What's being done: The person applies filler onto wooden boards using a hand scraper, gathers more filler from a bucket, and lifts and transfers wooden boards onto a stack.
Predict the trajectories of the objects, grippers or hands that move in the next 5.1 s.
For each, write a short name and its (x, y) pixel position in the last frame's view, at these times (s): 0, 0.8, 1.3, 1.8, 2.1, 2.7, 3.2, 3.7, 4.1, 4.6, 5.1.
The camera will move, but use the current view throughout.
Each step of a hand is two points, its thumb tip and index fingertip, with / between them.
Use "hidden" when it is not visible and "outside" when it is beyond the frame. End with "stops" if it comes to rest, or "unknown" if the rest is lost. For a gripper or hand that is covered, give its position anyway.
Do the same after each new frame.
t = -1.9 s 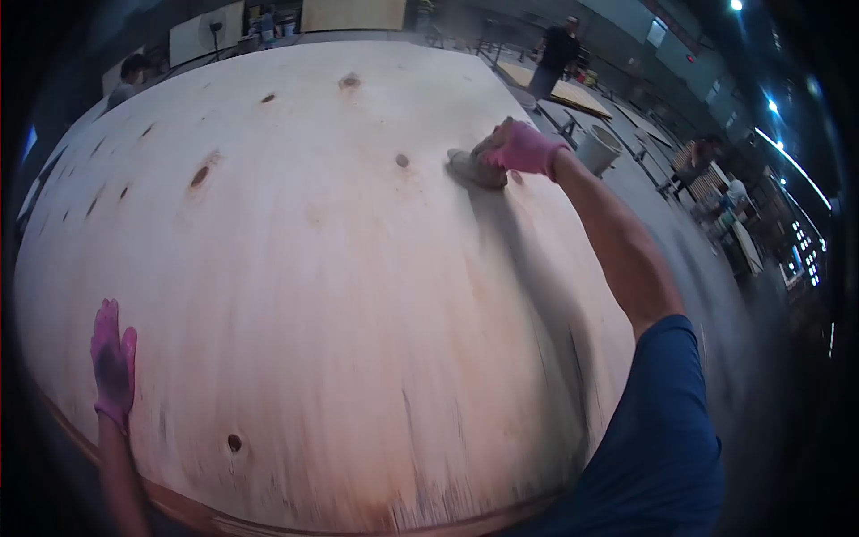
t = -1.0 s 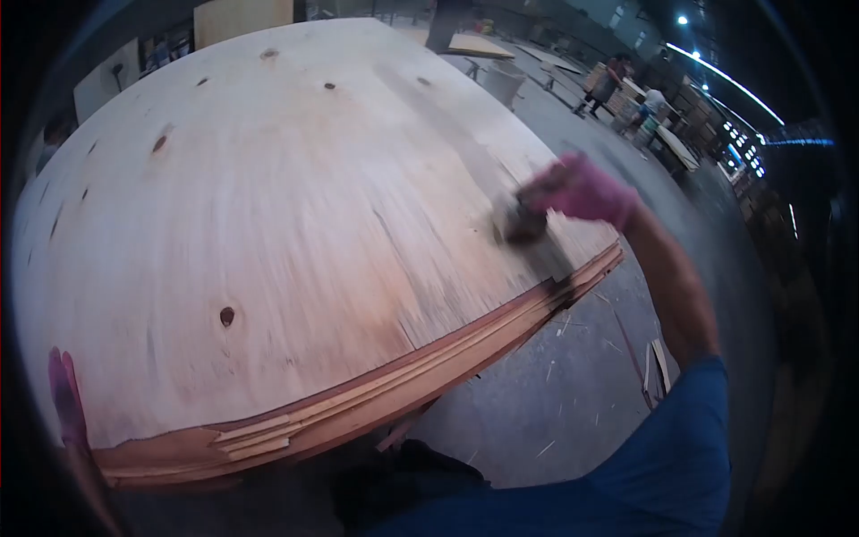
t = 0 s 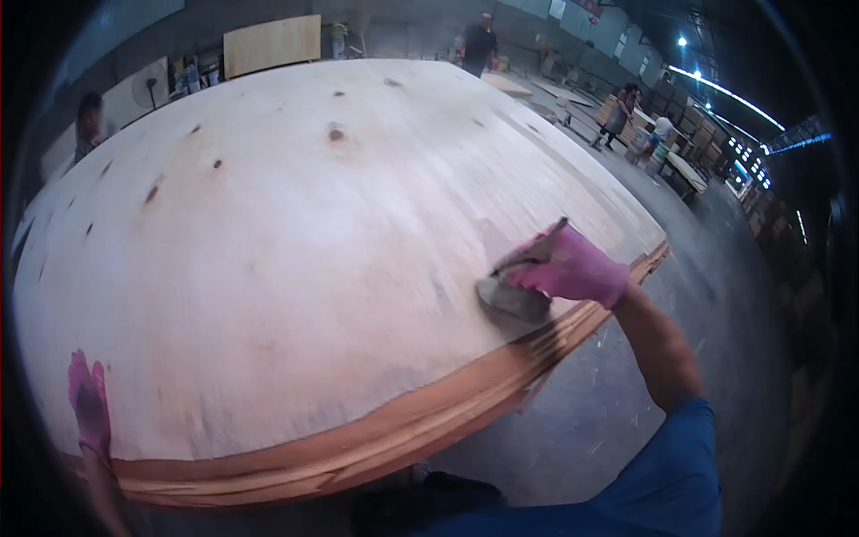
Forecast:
hand scraper with filler: (518, 279) (490, 124) (323, 119) (290, 220) (221, 170) (581, 224) (469, 286) (206, 144) (223, 144) (203, 135) (168, 224)
left hand: (91, 373)/(78, 352) (89, 379)/(77, 363) (100, 379)/(80, 347) (111, 393)/(81, 345) (107, 392)/(81, 342) (110, 377)/(96, 336) (110, 389)/(93, 341) (57, 361)/(48, 334) stops
right hand: (515, 274)/(508, 265) (494, 111)/(499, 112) (324, 122)/(326, 115) (275, 210)/(277, 204) (215, 155)/(224, 150) (574, 204)/(562, 204) (472, 282)/(469, 271) (207, 129)/(215, 128) (213, 143)/(231, 132) (201, 128)/(204, 133) (167, 224)/(172, 216)

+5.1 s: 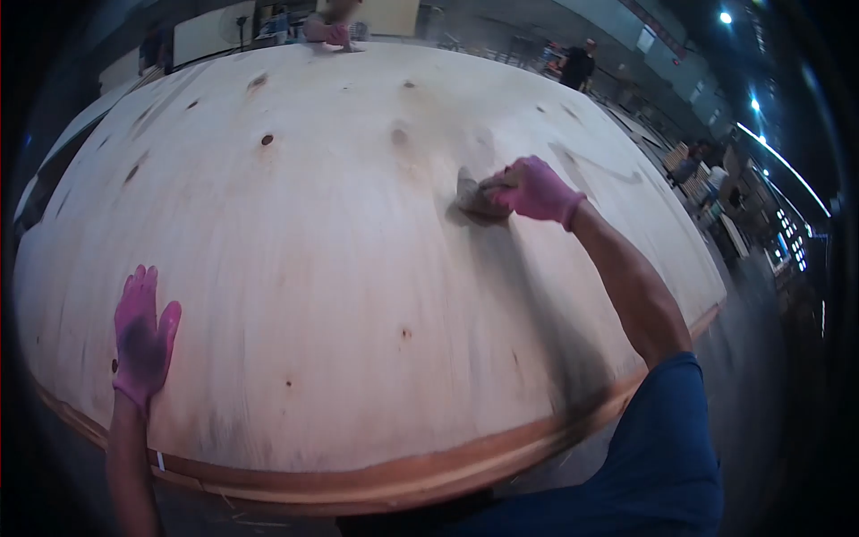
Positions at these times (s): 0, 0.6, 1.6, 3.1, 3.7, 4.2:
hand scraper with filler: (483, 195) (539, 331) (218, 399) (152, 152) (53, 241) (131, 143)
left hand: (165, 312)/(149, 272) (85, 334)/(78, 311) (37, 326)/(33, 313) unknown
right hand: (494, 197)/(485, 188) (546, 329)/(537, 313) (206, 392)/(223, 384) (153, 149)/(154, 141) (47, 228)/(57, 219) (125, 130)/(135, 127)

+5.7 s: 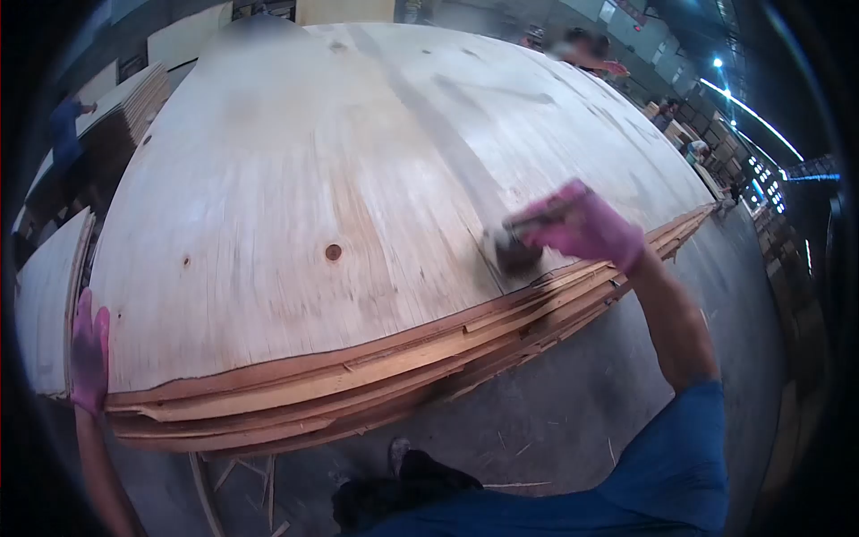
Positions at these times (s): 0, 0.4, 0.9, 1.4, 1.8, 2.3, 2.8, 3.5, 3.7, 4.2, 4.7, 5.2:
hand scraper with filler: (523, 235) (494, 212) (603, 221) (387, 226) (177, 226) (135, 332) (74, 242) (232, 62) (200, 77) (152, 132) (173, 83) (244, 27)
left hand: (99, 315)/(85, 291) (97, 327)/(88, 291) (95, 328)/(91, 297) (94, 340)/(87, 299) (84, 382)/(84, 327) (115, 365)/(121, 346) (107, 250)/(116, 237) (120, 217)/(124, 220) (142, 193)/(146, 195) (187, 139)/(195, 139) (202, 134)/(207, 137) (232, 92)/(237, 95)
right hand: (523, 235)/(510, 223) (507, 211)/(495, 199) (614, 192)/(614, 195) (378, 226)/(408, 214) (173, 223)/(182, 216) (130, 333)/(143, 311) (73, 234)/(82, 222) (226, 56)/(245, 55) (195, 78)/(208, 72) (154, 114)/(156, 127) (174, 80)/(180, 83) (246, 20)/(249, 24)

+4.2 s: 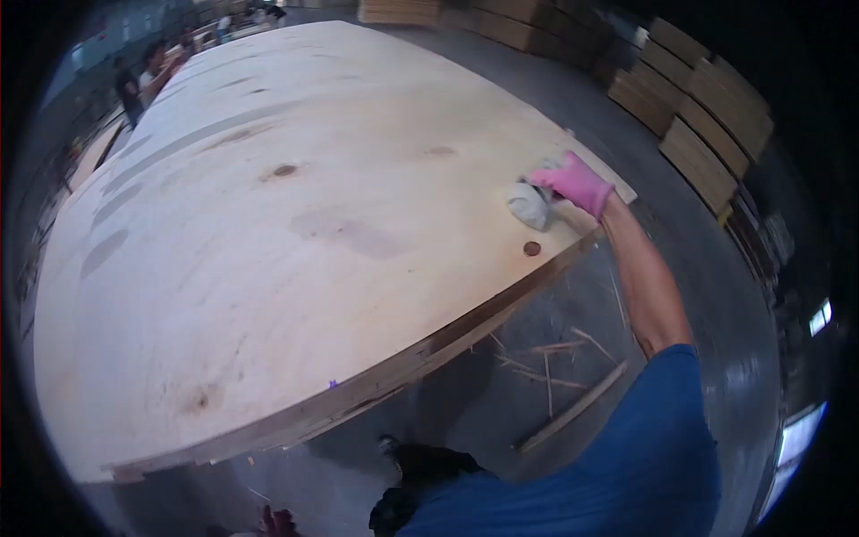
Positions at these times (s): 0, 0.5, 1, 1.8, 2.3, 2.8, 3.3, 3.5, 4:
hand scraper with filler: (534, 197) (392, 310) (78, 311) (56, 407) (104, 423) hidden hidden hidden hidden
left hand: (285, 520)/(276, 507) (251, 510)/(250, 504) (155, 476)/(156, 468) (132, 401)/(140, 396) (132, 425)/(139, 421) (124, 414)/(132, 412) (144, 449)/(154, 447) (143, 447)/(151, 447) (78, 355)/(81, 328)
right hand: (532, 178)/(534, 178) (384, 307)/(382, 290) (67, 293)/(78, 288) unknown

